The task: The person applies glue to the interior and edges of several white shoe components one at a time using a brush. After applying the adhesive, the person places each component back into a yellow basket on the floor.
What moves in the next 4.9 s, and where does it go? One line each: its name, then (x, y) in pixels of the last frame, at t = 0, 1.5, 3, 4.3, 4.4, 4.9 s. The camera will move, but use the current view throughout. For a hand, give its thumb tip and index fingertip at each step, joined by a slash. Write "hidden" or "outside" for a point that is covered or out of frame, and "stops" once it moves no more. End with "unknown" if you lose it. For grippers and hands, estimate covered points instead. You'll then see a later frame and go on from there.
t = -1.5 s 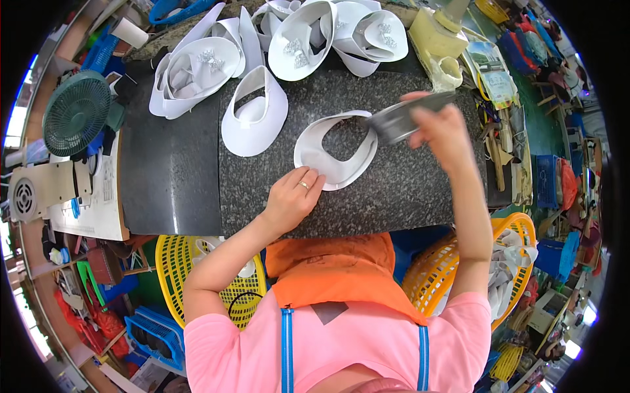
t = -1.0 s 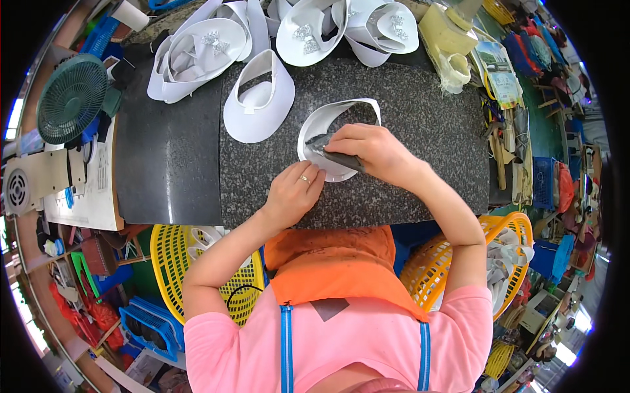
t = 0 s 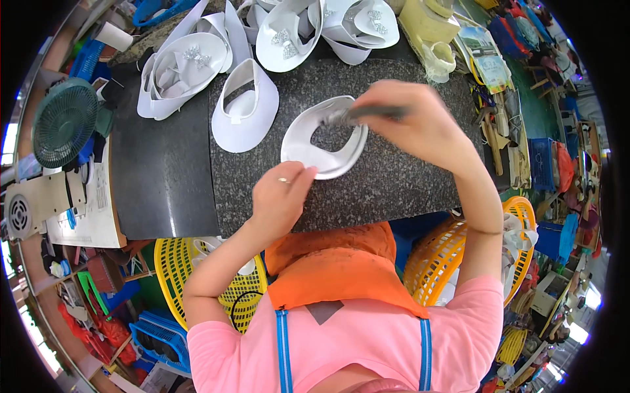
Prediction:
dark glue brush: (366, 113) (441, 112) (326, 155) (356, 154) (395, 132) (447, 51)
white shoe upper: (323, 140) (322, 144) (207, 189) hidden hidden hidden
white shoe upper: (245, 107) (245, 107) (245, 107) (245, 95) (261, 79) (304, 136)
left hand: (305, 185)/(314, 171) (339, 195)/(355, 179) (176, 216)/(172, 197) (261, 130)/(249, 109) (258, 113)/(252, 95) (285, 132)/(284, 99)
right hand: (368, 131)/(363, 124) (449, 111)/(449, 94) (323, 158)/(316, 134) (360, 151)/(354, 134) (399, 126)/(396, 112) (449, 51)/(453, 49)

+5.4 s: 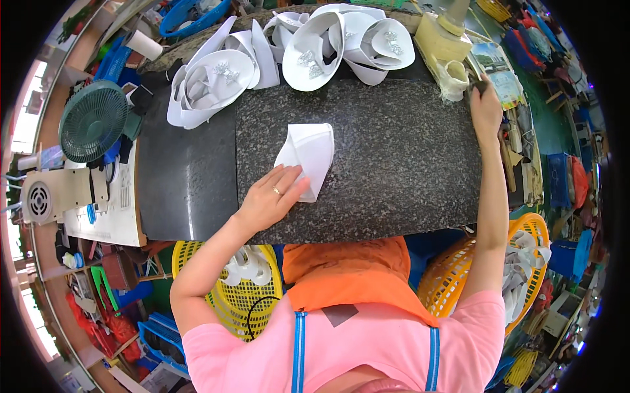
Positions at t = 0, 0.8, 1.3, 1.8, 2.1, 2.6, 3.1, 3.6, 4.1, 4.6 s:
dark glue brush: (478, 81) (299, 172) (311, 180) (318, 185) (317, 173) (316, 143) (347, 151) (465, 70) (338, 164) (332, 137)
white shoe upper: (307, 157) (309, 159) (309, 160) (308, 161) (306, 166) (306, 165) (321, 163) (307, 166) (316, 147) (309, 135)
left hand: (295, 197)/(308, 175) (292, 209)/(297, 195) (292, 210)/(295, 197) (292, 209)/(297, 198) (294, 209)/(298, 194) (301, 211)/(307, 195) (327, 218)/(333, 206) (269, 157)/(280, 139) (297, 120)/(301, 105) (308, 94)/(311, 89)
right hand: (475, 89)/(477, 76) (313, 172)/(299, 165) (316, 184)/(315, 179) (327, 182)/(314, 178) (331, 166)/(331, 165) (326, 149)/(322, 141) (348, 164)/(345, 148) (460, 67)/(469, 67) (342, 167)/(335, 156) (339, 155)/(336, 148)

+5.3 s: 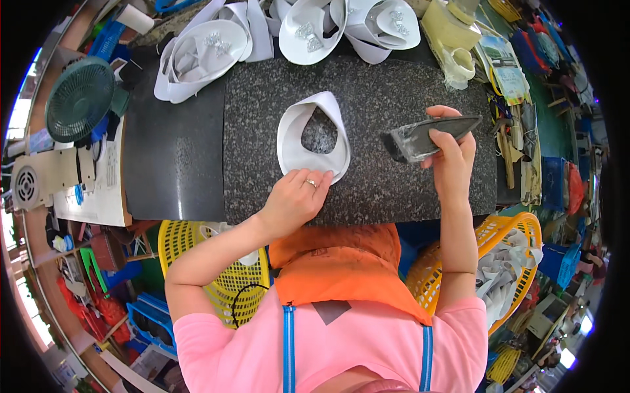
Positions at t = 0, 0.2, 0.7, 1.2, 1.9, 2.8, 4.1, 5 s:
dark glue brush: (425, 138) (392, 148) (418, 136) (376, 150) (394, 146) (423, 170) (300, 203) (257, 230)
white shoe upper: (313, 140) (318, 141) (198, 206) (203, 258) (204, 250) (212, 241) (197, 247) (153, 289)
left hand: (317, 191)/(328, 174) (324, 191)/(329, 177) (186, 229)/(177, 207) (202, 271)/(198, 272) (166, 229)/(163, 226) (224, 248)/(223, 248) (194, 250)/(197, 243) (181, 271)/(175, 258)
right hand: (431, 130)/(429, 110) (392, 144)/(393, 125) (422, 123)/(432, 95) (378, 144)/(380, 123) (396, 139)/(398, 118) (431, 171)/(433, 148) (297, 200)/(295, 182) (262, 234)/(250, 218)

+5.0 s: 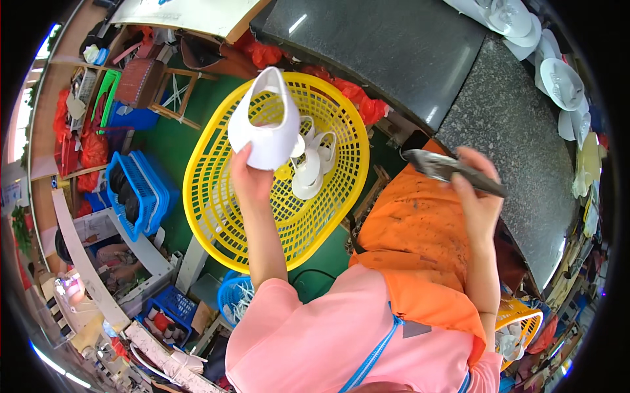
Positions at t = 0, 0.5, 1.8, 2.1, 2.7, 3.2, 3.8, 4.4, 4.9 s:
dark glue brush: (453, 170) (448, 190) (492, 181) (501, 189) (507, 188) (519, 200) (564, 212) (588, 180) (600, 188)
white shoe upper: hidden hidden (288, 137) (288, 137) (258, 140) (291, 188) (291, 188) hidden hidden
white shoe upper: (264, 123) hidden (242, 191) (242, 194) (242, 194) (242, 194) (242, 194) hidden hidden
white shoe upper: (582, 128) (582, 128) (582, 128) (582, 128) (582, 128) (582, 128) (582, 128) (578, 124) (569, 106)
left hand: (249, 145)/(246, 126) (324, 157)/(322, 120) (247, 201)/(241, 201) (272, 175)/(263, 178) (252, 164)/(248, 156) (291, 216)/(283, 215) (291, 46)/(281, 30) (558, 137)/(570, 121) (553, 110)/(548, 79)
right hand: (454, 177)/(460, 152) (425, 194)/(434, 169) (498, 180)/(502, 167) (507, 191)/(511, 180) (510, 189)/(515, 178) (526, 200)/(532, 186) (551, 206)/(553, 194) (581, 175)/(586, 184) (564, 120)/(569, 115)

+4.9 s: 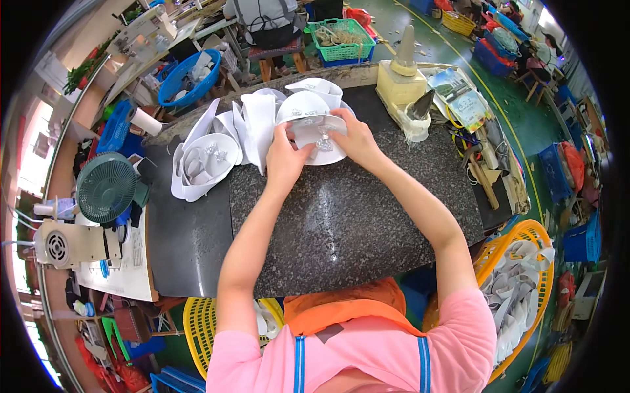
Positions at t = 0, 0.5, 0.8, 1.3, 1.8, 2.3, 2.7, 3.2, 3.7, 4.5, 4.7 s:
dark glue brush: (421, 105) (421, 105) (425, 103) (421, 118) (419, 113) (434, 99) (427, 103) (417, 108) stops
white shoe upper: (313, 123) (295, 204) (300, 181) (329, 199) (324, 199) (327, 197) (324, 198) (314, 203) (316, 201) (325, 203) (320, 205)
left hand: (314, 145)/(291, 126) (303, 227)/(292, 204) (301, 227)/(308, 208) (323, 238)/(325, 225) (324, 223)/(321, 220) (315, 220)/(316, 217) (314, 221)/(315, 216) (313, 217)/(318, 222) (329, 221)/(338, 219) (330, 223)/(330, 213) (320, 229)/(322, 208)
right hand: (330, 132)/(333, 115) (332, 236)/(320, 203) (424, 88)/(438, 86) (423, 120)/(425, 114) (424, 105)/(423, 103) (432, 91)/(435, 94) (396, 124)/(409, 124) (343, 218)/(334, 207) (337, 217)/(333, 209) (354, 275)/(363, 273) (424, 187)/(423, 177)

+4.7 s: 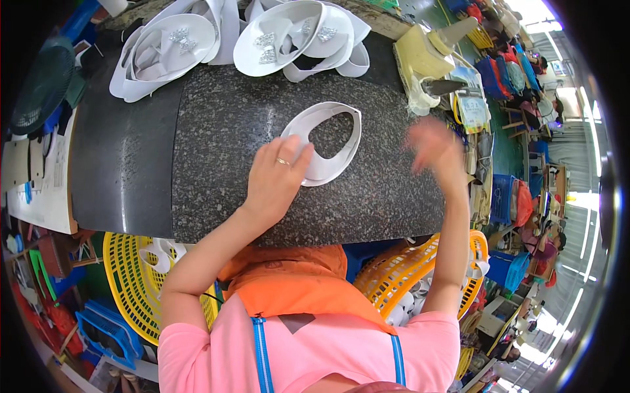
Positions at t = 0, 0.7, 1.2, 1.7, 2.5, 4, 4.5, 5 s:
dark glue brush: (442, 86) (442, 86) (442, 86) (442, 96) (324, 155) (335, 169) (335, 134) (446, 160)
white shoe upper: (321, 143) (315, 142) (323, 141) (319, 141) (320, 140) (306, 145) (304, 115) (310, 99)
left hand: (291, 167)/(303, 144) (294, 181)/(307, 164) (295, 180)/(308, 168) (292, 182)/(299, 168) (295, 184)/(300, 174) (263, 164)/(268, 158) (324, 70)/(328, 68) (274, 102)/(289, 82)
right hand: (424, 167)/(423, 157) (327, 118)/(328, 116) (475, 105)/(487, 108) (440, 107)/(442, 92) (340, 158)/(325, 148) (335, 178)/(325, 163) (335, 146)/(330, 132) (437, 158)/(449, 139)

